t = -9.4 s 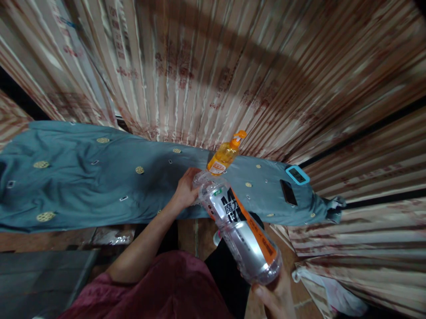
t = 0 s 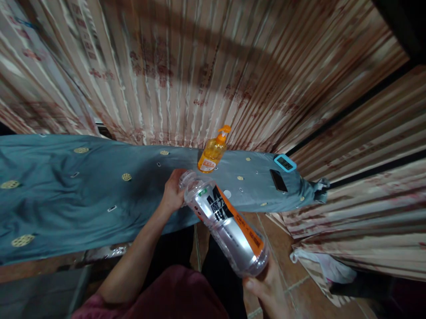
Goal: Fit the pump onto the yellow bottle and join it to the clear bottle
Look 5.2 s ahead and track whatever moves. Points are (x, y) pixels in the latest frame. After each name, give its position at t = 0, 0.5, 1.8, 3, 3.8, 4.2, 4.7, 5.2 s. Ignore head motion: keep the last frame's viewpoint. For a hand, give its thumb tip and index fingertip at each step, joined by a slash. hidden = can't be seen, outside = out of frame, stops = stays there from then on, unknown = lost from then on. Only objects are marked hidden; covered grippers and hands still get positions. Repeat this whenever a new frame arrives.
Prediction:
right hand: (239, 278)/(243, 236) (235, 281)/(241, 246) (238, 281)/(244, 257) (238, 281)/(246, 243) stops

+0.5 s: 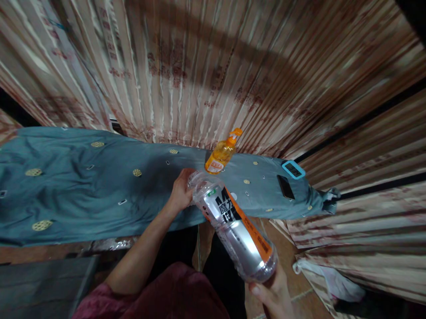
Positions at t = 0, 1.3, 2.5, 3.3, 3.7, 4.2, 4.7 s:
right hand: (240, 284)/(246, 250) (243, 285)/(250, 261) (243, 285)/(252, 247) stops

